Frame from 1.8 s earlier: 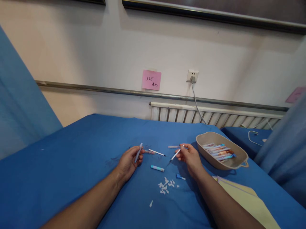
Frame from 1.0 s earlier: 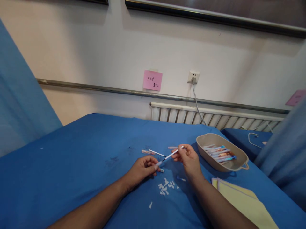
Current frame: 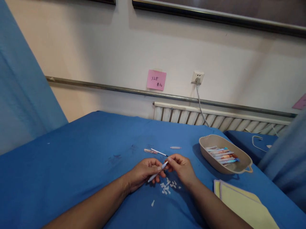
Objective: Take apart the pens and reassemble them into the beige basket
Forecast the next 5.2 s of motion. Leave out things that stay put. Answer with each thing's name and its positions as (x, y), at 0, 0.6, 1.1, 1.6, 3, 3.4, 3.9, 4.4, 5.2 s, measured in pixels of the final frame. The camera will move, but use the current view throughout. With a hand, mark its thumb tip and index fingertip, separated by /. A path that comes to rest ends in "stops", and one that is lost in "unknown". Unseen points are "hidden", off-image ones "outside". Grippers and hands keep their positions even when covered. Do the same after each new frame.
pale blue pen front barrel: (154, 176) (153, 175) (152, 174) (150, 160) (146, 154) (140, 150) (137, 149) (143, 154) (156, 163)
white ink refill: (164, 165) (163, 164) (162, 164) (156, 147) (149, 141) (142, 137) (142, 137) (152, 143) hidden
light blue pen rear barrel: (162, 167) (162, 167) (162, 167) (162, 167) (158, 165) (175, 153) (173, 154) (174, 154) (168, 155)
left hand: (163, 167)/(164, 169) (162, 169)/(162, 169) (162, 169)/(161, 169) (154, 156)/(155, 155) (148, 150)/(149, 147) (140, 145)/(143, 143) (140, 144)/(143, 143) (149, 149)/(150, 149) (162, 164)/(161, 165)
right hand: (167, 158)/(165, 162) (167, 157)/(164, 161) (165, 159)/(163, 163) (182, 147)/(183, 151) (166, 169)/(162, 165) (173, 154)/(175, 148) (174, 153)/(174, 151) (174, 153)/(174, 150) (168, 157)/(169, 156)

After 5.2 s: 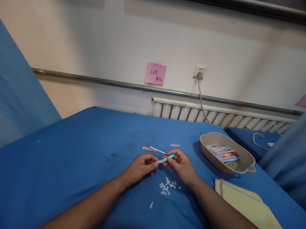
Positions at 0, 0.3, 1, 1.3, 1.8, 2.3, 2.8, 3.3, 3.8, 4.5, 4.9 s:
pale blue pen front barrel: (155, 163) (154, 166) (153, 167) (155, 164) (152, 162) (151, 163) (154, 166) (153, 162) (146, 159) (158, 163) (157, 162)
light blue pen rear barrel: (168, 158) (168, 163) (167, 165) (169, 163) (169, 161) (169, 162) (167, 161) (155, 144) (153, 143) (168, 158) (166, 156)
dark blue pen clip cap: (182, 178) (182, 178) (182, 178) (182, 178) (182, 178) (182, 178) (182, 178) (182, 178) (179, 176) (175, 151) (174, 151)
left hand: (161, 165)/(160, 165) (161, 168)/(161, 168) (162, 170)/(162, 168) (158, 157)/(157, 164) (160, 163)/(156, 161) (160, 164)/(158, 160) (159, 169)/(160, 170) (158, 158)/(158, 152) (151, 151)/(155, 151) (161, 163)/(159, 171) (160, 162)/(159, 169)
right hand: (167, 158)/(168, 155) (165, 166)/(165, 165) (165, 167)/(164, 167) (165, 165)/(165, 166) (167, 163)/(166, 164) (166, 163)/(166, 164) (164, 165)/(165, 161) (171, 169)/(173, 166) (180, 181)/(180, 176) (180, 148)/(178, 146) (179, 150)/(177, 147)

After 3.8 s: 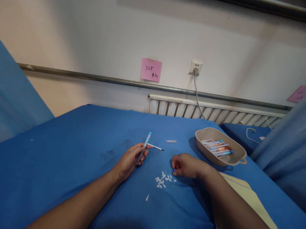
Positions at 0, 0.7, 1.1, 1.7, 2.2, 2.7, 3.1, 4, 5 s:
pale blue pen front barrel: (141, 156) (153, 159) (152, 158) (153, 159) (154, 161) (154, 160) (154, 160) (160, 158) hidden
light blue pen rear barrel: (148, 139) (162, 153) (160, 152) (161, 154) (162, 156) (162, 155) (162, 155) (166, 151) (221, 134)
dark blue pen clip cap: (174, 171) (170, 147) (169, 147) (169, 149) (169, 152) (170, 149) (170, 148) (174, 144) (232, 132)
left hand: (147, 148)/(151, 148) (157, 158)/(154, 167) (156, 158)/(154, 165) (156, 159)/(154, 164) (157, 161)/(156, 165) (158, 160)/(157, 166) (158, 160)/(157, 165) (165, 157)/(164, 161) (218, 139)/(215, 138)
right hand: (175, 175)/(175, 171) (174, 144)/(173, 142) (173, 146)/(172, 143) (169, 148)/(170, 147) (168, 146)/(169, 154) (178, 143)/(170, 148) (171, 144)/(170, 148) (183, 135)/(171, 142) unknown

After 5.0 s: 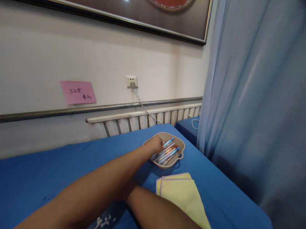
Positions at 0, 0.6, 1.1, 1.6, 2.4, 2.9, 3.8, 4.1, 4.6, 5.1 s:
pale pink pen front barrel: (120, 172) (120, 172) (120, 172) (120, 172) (119, 175) (123, 174) (71, 216) (66, 216) (61, 214) (73, 216)
white ink refill: (99, 192) (99, 192) (99, 192) (99, 192) (99, 192) (99, 192) (99, 192) (99, 192) (99, 193) (109, 187)
left hand: (164, 149)/(162, 149) (164, 150)/(163, 149) (103, 170)/(105, 169) (56, 213)/(62, 207) (55, 219)/(65, 212) (59, 219)/(69, 212) (63, 224)/(74, 220) (58, 219)/(67, 216) (52, 223)/(69, 212) (64, 228)/(76, 215)

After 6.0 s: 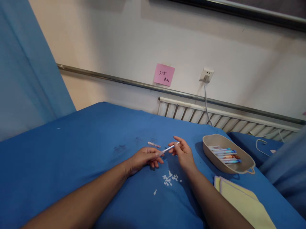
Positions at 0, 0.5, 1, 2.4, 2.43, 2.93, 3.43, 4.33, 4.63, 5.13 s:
pale pink pen front barrel: (159, 155) (157, 160) (157, 159) (157, 158) (157, 158) (157, 158) (158, 158) (154, 151) (155, 149) (156, 146)
white ink refill: (171, 147) (166, 151) (167, 150) (172, 148) (172, 148) (165, 151) (166, 150) (158, 140) (158, 139) (159, 136)
left hand: (162, 154)/(163, 158) (161, 157)/(161, 160) (160, 155)/(162, 159) (160, 155)/(163, 159) (160, 155)/(163, 159) (160, 155)/(162, 159) (162, 158)/(163, 159) (156, 153)/(158, 149) (156, 152)/(159, 148) (157, 149)/(159, 144)
right hand: (174, 143)/(174, 137) (167, 147)/(165, 142) (167, 147)/(169, 140) (174, 144)/(176, 137) (174, 144)/(176, 137) (165, 150)/(165, 143) (167, 149)/(165, 141) unknown

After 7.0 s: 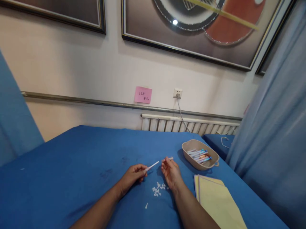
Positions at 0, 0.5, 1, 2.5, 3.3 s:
pale pink pen front barrel: (145, 170) (147, 169) (148, 171) (147, 171) (152, 169)
pink patterned pen rear barrel: (168, 160) (167, 159) (169, 160) (163, 165) (163, 165)
right hand: (166, 158)/(166, 160) (165, 158)/(164, 161) (167, 158)/(167, 161) (160, 165)/(159, 166) (160, 165)/(160, 166)

